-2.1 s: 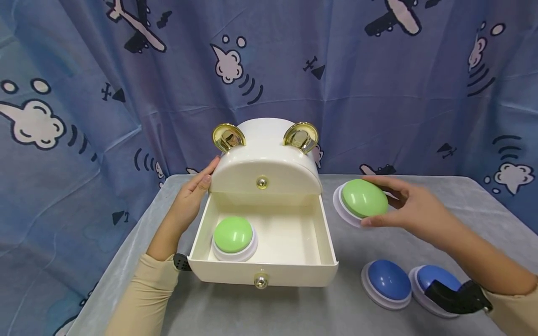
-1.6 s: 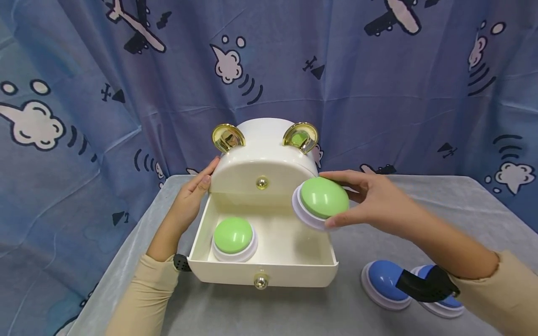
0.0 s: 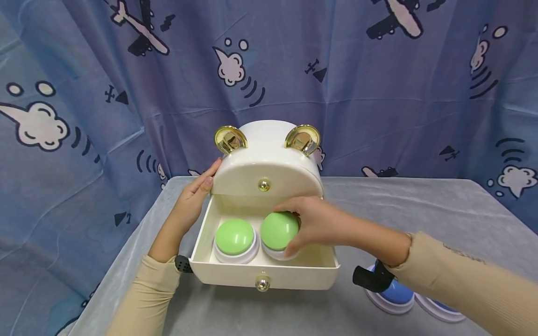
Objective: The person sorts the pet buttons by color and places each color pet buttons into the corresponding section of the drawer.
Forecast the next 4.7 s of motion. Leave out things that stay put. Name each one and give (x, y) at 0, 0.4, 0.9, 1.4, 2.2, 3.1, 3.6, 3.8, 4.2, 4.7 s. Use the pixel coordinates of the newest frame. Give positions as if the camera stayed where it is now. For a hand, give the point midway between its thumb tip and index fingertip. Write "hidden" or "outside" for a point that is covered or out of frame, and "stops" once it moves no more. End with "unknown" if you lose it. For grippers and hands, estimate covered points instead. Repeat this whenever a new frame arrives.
white rectangular drawer with gold knob: (266, 245) (266, 245) (266, 245) (266, 245) (266, 245) (266, 245) (265, 244) (266, 243) (265, 235) (267, 229)
right hand: (286, 236) (286, 237) (291, 238) (296, 227) (298, 309) (266, 302) (269, 284) (269, 281) (268, 266) (271, 253)

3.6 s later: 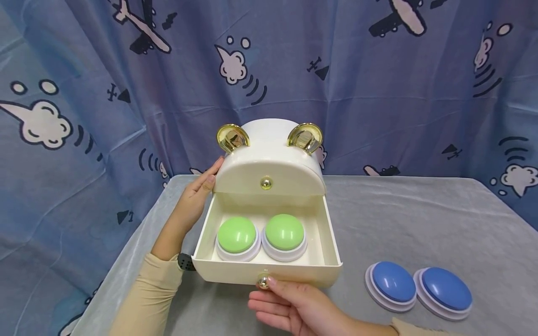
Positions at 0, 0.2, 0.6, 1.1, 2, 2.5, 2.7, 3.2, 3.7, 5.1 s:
white rectangular drawer with gold knob: (267, 243) (268, 242) (267, 233) (269, 227) (268, 221) (268, 215) (268, 213) (268, 208) stops
right hand: (271, 282) (271, 279) (270, 264) (272, 251) (273, 237) (272, 227) (271, 224) (273, 214) (274, 211) (272, 215)

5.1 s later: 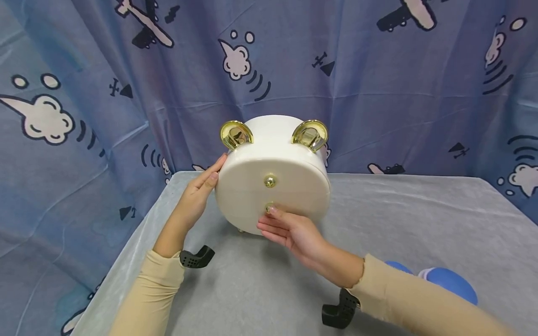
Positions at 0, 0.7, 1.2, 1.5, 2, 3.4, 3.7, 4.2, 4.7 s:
white curved drawer with gold knob: (263, 225) (263, 225) (271, 225) (271, 226) (271, 226) (271, 236) (271, 239) (271, 243) (272, 245)
right hand: (275, 214) (276, 236) (278, 229) (279, 228) (278, 229) (276, 251) (277, 257) (277, 263) (277, 268)

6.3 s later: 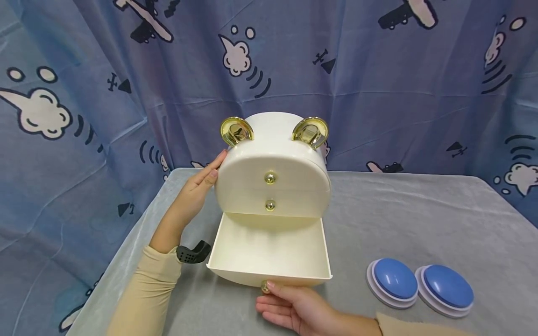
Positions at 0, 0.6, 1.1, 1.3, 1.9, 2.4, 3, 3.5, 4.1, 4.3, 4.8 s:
right hand: (273, 285) (269, 304) (324, 288) (358, 262) (400, 246) (409, 251) (402, 261) (396, 270) (395, 273) (395, 271) (386, 264)

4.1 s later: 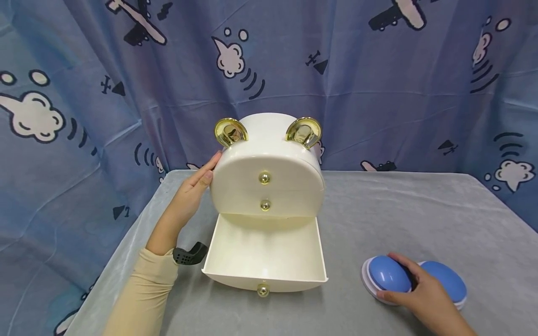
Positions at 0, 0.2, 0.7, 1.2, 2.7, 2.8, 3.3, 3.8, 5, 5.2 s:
blue pet button: (388, 278) (387, 277) (377, 272) (355, 247) (276, 241) (274, 241) (266, 243) (264, 238) (266, 235) (265, 234)
right hand: (389, 270) (390, 268) (380, 261) (359, 239) (281, 239) (279, 239) (272, 240) (269, 234) (275, 229) (284, 231)

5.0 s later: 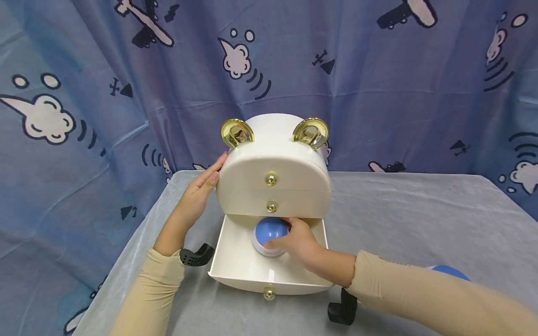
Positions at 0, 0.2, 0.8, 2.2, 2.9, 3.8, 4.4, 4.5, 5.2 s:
blue pet button: (450, 273) (450, 273) (450, 273) (450, 273) (450, 273) (453, 291) (436, 278) (424, 273) (339, 242)
right hand: (281, 231) (290, 233) (333, 233) (457, 248) (470, 281) (460, 285) (445, 270) (432, 261) (350, 235)

